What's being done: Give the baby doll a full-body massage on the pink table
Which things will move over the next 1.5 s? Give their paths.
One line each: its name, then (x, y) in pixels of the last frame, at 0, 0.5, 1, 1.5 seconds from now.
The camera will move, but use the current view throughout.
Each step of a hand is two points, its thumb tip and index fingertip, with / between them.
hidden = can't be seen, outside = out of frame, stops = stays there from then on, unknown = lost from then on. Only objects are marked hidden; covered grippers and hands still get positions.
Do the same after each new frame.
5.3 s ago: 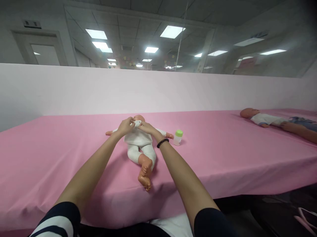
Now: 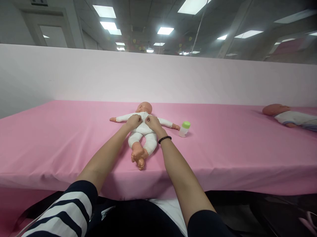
right hand: (147, 121)/(146, 121) (144, 118)/(146, 120) (146, 117)/(146, 115) (147, 116)/(146, 115)

